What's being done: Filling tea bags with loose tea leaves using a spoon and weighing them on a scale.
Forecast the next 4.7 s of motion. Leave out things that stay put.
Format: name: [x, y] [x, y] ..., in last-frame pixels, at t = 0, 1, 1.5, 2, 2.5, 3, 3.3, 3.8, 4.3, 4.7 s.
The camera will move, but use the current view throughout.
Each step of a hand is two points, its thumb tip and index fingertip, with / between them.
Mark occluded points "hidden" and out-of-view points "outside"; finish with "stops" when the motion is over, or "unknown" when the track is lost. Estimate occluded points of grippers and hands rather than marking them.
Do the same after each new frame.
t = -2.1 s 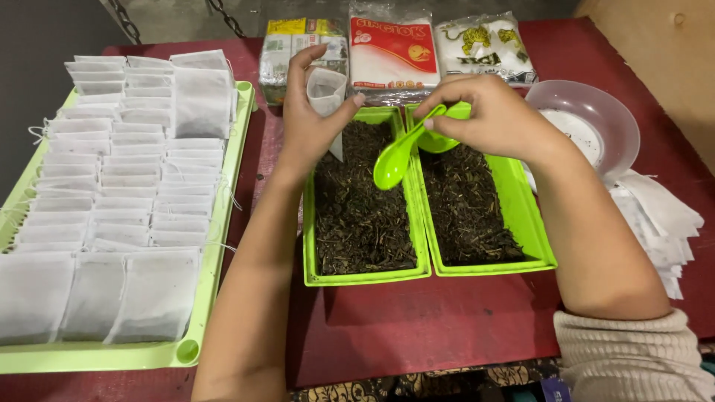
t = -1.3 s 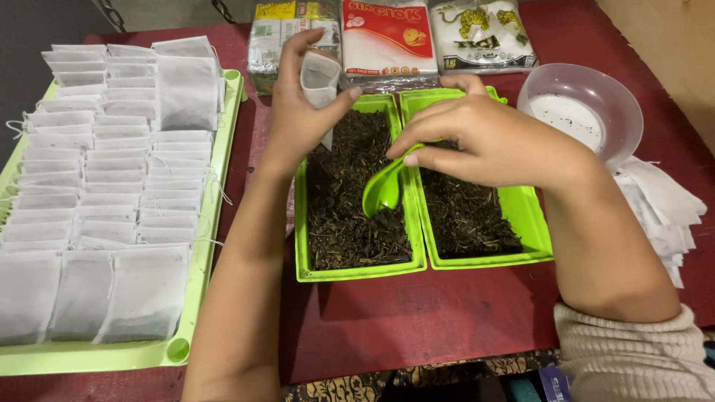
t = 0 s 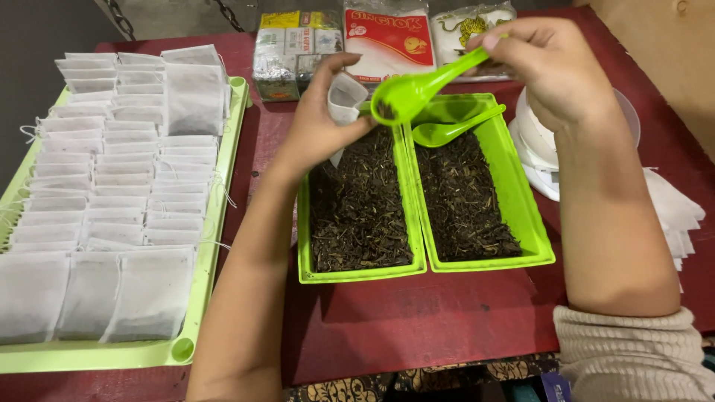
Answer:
green plastic spoon: [433, 83] [389, 98] [337, 144] [375, 164] [398, 129] [412, 80] [413, 51] [387, 54] [384, 130] [383, 160]
white drawstring tea bag: [345, 112] [284, 87] [291, 88] [294, 88] [308, 93] [319, 96] [351, 106] [352, 115] [313, 92] [318, 95]
left hand: [379, 125]/[359, 62] [320, 74]/[268, 28] [323, 77]/[276, 32] [327, 77]/[281, 31] [342, 86]/[301, 33] [351, 98]/[316, 37] [387, 123]/[359, 43] [386, 122]/[362, 48] [347, 85]/[303, 28] [352, 90]/[312, 31]
right hand: [483, 42]/[475, 40] [423, 75]/[421, 67] [367, 153]/[362, 149] [399, 164]/[392, 158] [430, 102]/[426, 105] [449, 41]/[449, 37] [468, 15]/[464, 15] [437, 53]/[438, 56] [413, 110]/[408, 110] [398, 125]/[396, 131]

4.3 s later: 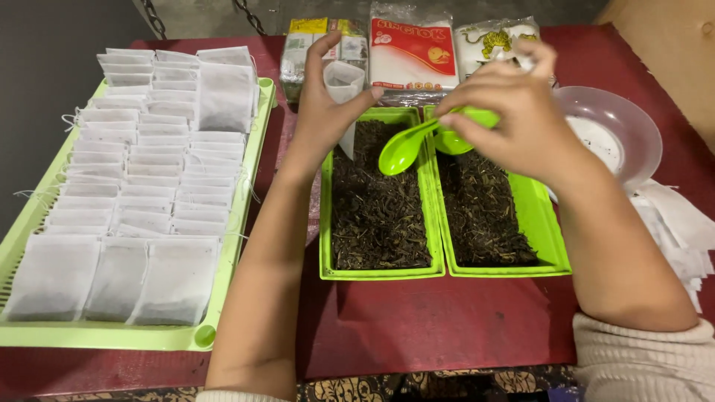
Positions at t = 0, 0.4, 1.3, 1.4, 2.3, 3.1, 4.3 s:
green plastic spoon: [418, 135] [411, 164] [453, 69] [446, 65] [411, 174] [412, 167] [412, 167]
white drawstring tea bag: [345, 96] [350, 99] [376, 115] [383, 121] [332, 88] [416, 131] [440, 103]
left hand: [379, 91]/[341, 34] [383, 95]/[349, 38] [408, 135]/[394, 63] [413, 137]/[396, 67] [364, 76]/[320, 28] [437, 108]/[433, 40] [423, 115]/[418, 108]
right hand: [444, 117]/[438, 117] [425, 131]/[422, 138] [505, 42]/[501, 41] [497, 49]/[492, 39] [423, 141]/[422, 136] [423, 149]/[412, 133] [464, 87]/[479, 80]

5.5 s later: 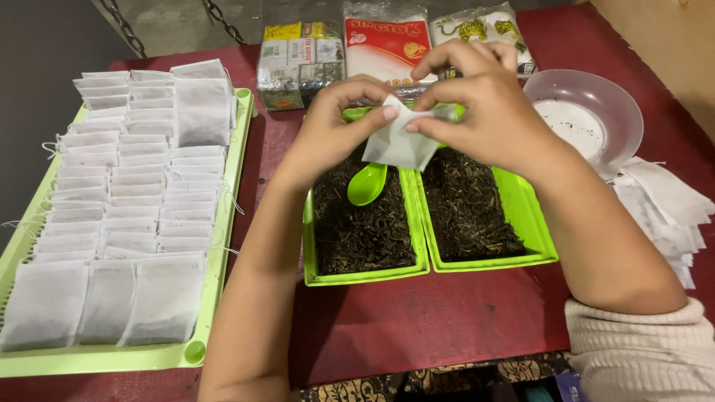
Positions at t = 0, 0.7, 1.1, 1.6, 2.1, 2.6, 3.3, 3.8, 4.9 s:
white drawstring tea bag: [402, 136] [391, 117] [398, 100] [401, 85] [399, 85] [402, 84] [400, 72] [394, 67] [402, 96]
left hand: [398, 113]/[398, 106] [389, 97]/[371, 100] [398, 136]/[384, 82] [399, 136]/[389, 73] [398, 143]/[394, 94] [401, 136]/[390, 78] [393, 116]/[379, 69] [389, 111]/[374, 65] [398, 123]/[402, 110]
right hand: [407, 132]/[418, 116] [414, 127]/[415, 109] [422, 111]/[424, 104] [416, 135]/[407, 121] [411, 135]/[399, 120] [407, 128]/[396, 108] [412, 115]/[409, 97] [415, 118]/[410, 106] [407, 131]/[406, 114]

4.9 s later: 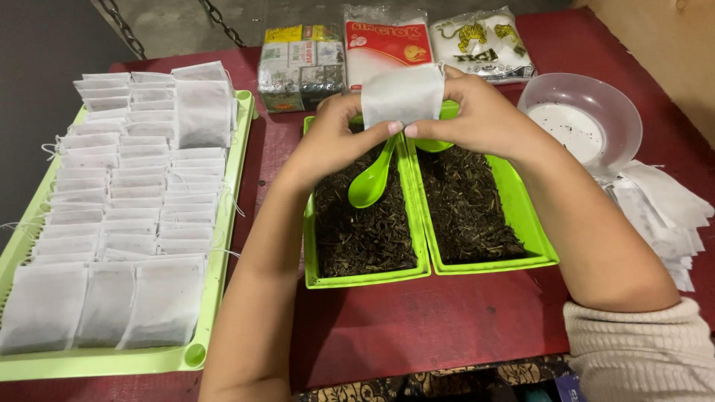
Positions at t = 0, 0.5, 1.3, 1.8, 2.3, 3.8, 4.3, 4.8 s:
white drawstring tea bag: [402, 98] [407, 93] [505, 81] [592, 83] [574, 113] [564, 127] stops
left hand: [398, 126]/[403, 113] [399, 133]/[401, 117] [327, 90]/[331, 92] [312, 99]/[329, 102] [315, 106]/[328, 102] [320, 113]/[328, 105] stops
right hand: [408, 133]/[407, 116] [410, 124]/[410, 110] [515, 88]/[524, 77] [608, 84]/[613, 84] [595, 98]/[600, 96] [616, 90]/[614, 94] [595, 109]/[593, 103] [582, 122]/[592, 106]

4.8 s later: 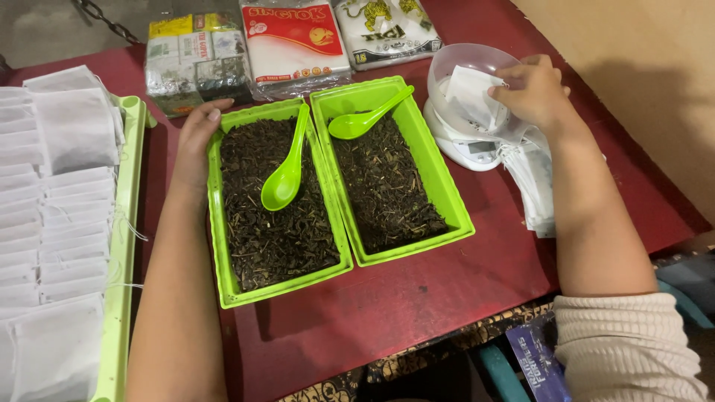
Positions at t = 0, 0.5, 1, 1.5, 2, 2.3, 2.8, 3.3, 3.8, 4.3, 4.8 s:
white drawstring tea bag: [476, 97] [474, 101] [474, 85] [370, 110] [191, 215] [96, 233] [15, 183] [68, 165] [79, 156] [78, 152] [80, 147]
left hand: [219, 115]/[229, 105] [219, 114]/[228, 105] [228, 114]/[225, 105] [339, 141]/[330, 115] [199, 222]/[196, 189] [105, 267]/[103, 234] [4, 211]/[13, 213] [55, 186]/[33, 197] [50, 173]/[30, 158] [94, 174]/[77, 138] [100, 172]/[80, 134]
right hand: [489, 93]/[496, 76] [488, 98]/[489, 87] [494, 64]/[499, 61] [395, 75]/[396, 67] [220, 187]/[218, 180] [112, 205]/[131, 200] [24, 147]/[55, 143] [78, 133]/[97, 126] [90, 122]/[109, 118] [138, 95]/[143, 94] [107, 102]/[93, 92]

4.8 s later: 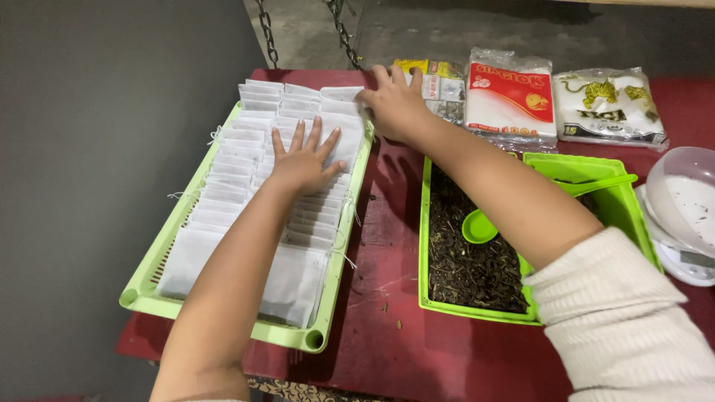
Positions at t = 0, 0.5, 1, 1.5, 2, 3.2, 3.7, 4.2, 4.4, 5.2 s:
white drawstring tea bag: hidden hidden hidden hidden outside [676, 258] [525, 199] [535, 233] [538, 236] [536, 241]
left hand: [348, 161]/[339, 129] [348, 157]/[339, 126] [351, 155]/[339, 121] [471, 167]/[455, 119] [539, 203]/[521, 156] [596, 256]/[585, 186] [500, 196]/[492, 193] [534, 222]/[531, 211] [535, 230]/[543, 219] [527, 228]/[515, 225]
right hand: [368, 112]/[359, 101] [355, 105]/[362, 99] [364, 98]/[373, 94] [512, 193]/[506, 152] outside [699, 249]/[693, 253] [560, 213]/[558, 201] [548, 230]/[554, 223] [546, 231]/[555, 226] [555, 231]/[558, 221]

